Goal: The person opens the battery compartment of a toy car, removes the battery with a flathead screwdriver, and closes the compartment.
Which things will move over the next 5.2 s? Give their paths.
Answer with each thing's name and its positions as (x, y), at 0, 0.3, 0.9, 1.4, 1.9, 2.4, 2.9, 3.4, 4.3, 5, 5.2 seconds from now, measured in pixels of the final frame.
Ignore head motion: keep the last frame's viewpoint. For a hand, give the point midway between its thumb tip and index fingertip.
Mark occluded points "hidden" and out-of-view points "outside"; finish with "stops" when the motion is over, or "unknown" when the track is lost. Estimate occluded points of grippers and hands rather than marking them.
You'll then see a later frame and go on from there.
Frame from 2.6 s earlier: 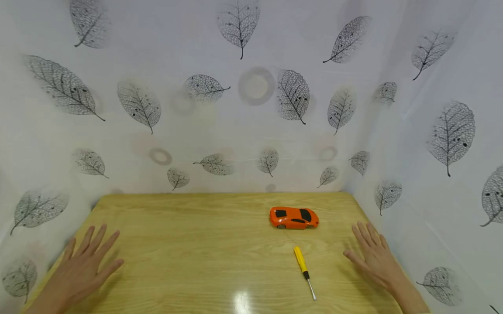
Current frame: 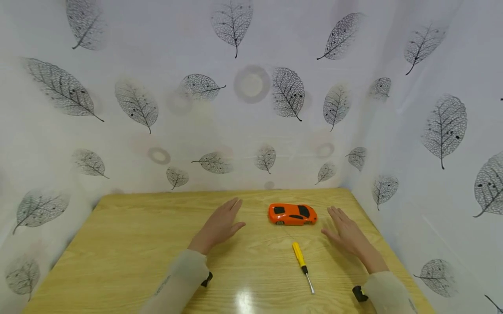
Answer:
orange toy car: (292, 215) (292, 215) (292, 215) (292, 215) (284, 215) (275, 215) (266, 216) (256, 216) (251, 217) (243, 217) (240, 217)
left hand: (242, 212) (252, 210) (267, 212) (275, 214) (269, 212) (260, 213) (250, 215) (240, 217) (234, 218) (224, 217) (220, 217)
right hand: (325, 219) (321, 216) (313, 214) (310, 216) (302, 215) (294, 216) (284, 217) (274, 218) (270, 221) (260, 221) (257, 222)

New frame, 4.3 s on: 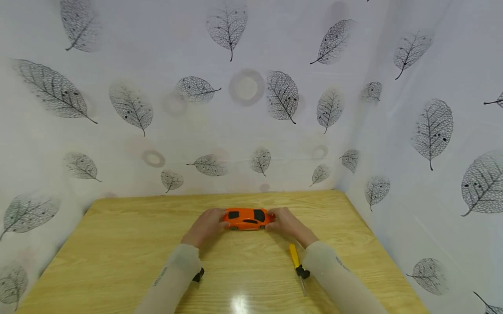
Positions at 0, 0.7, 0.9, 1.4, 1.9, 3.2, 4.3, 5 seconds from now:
orange toy car: (247, 219) (238, 220) (235, 220) (226, 221) (222, 221) (222, 232) (222, 250) (222, 259)
left hand: (229, 220) (219, 219) (215, 220) (206, 221) (203, 221) (201, 233) (201, 252) (200, 263)
right hand: (265, 223) (255, 223) (252, 224) (243, 225) (240, 224) (241, 236) (244, 252) (243, 262)

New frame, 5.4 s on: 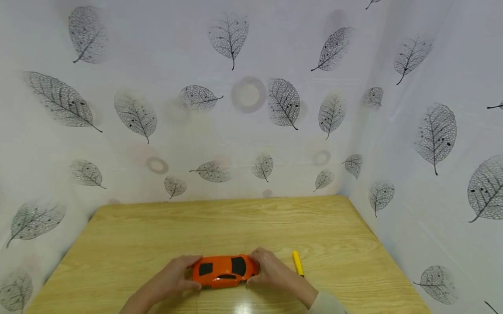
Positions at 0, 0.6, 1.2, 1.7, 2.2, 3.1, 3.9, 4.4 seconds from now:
orange toy car: (224, 271) (224, 277) (224, 280) (224, 279) (224, 276) (224, 266) (224, 251) (224, 247)
left hand: (202, 275) (202, 281) (202, 283) (202, 281) (203, 275) (203, 262) (200, 250) (199, 247)
right hand: (246, 273) (246, 280) (249, 282) (248, 281) (246, 277) (246, 268) (248, 254) (250, 251)

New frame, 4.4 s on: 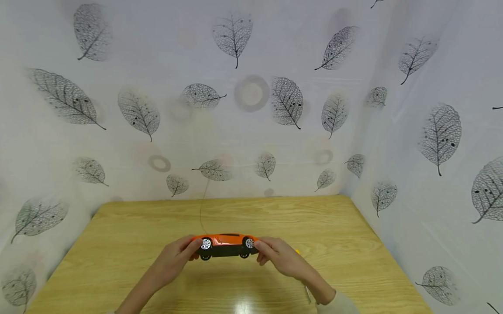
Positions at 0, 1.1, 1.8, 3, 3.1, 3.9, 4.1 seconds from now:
left hand: (202, 245) (202, 239) (202, 233) (205, 248) stops
right hand: (252, 250) (252, 238) (254, 232) (252, 243) stops

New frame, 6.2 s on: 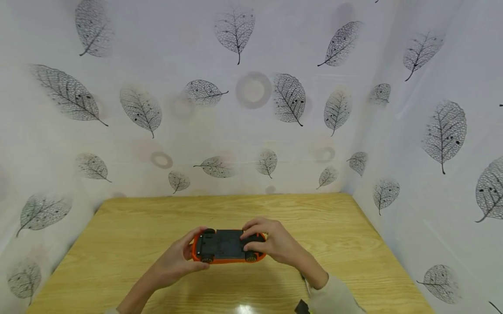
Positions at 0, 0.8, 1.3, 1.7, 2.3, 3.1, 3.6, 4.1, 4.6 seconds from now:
black battery cover: (229, 243) (230, 245) (231, 242) (231, 242) (235, 243) (253, 225) (274, 217) (296, 212) (313, 212)
right hand: (241, 245) (242, 246) (241, 239) (240, 241) (239, 243) (259, 227) (280, 220) (303, 217) (319, 216)

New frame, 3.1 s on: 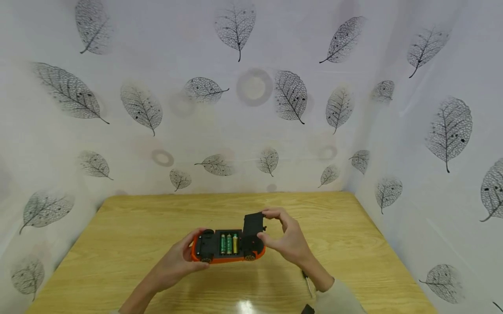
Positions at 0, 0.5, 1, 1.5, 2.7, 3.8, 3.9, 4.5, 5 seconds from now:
black battery cover: (253, 223) (274, 216) (297, 211) (314, 211) (317, 217) (317, 221) stops
right hand: (260, 226) (281, 219) (304, 215) (320, 215) (321, 219) (321, 223) stops

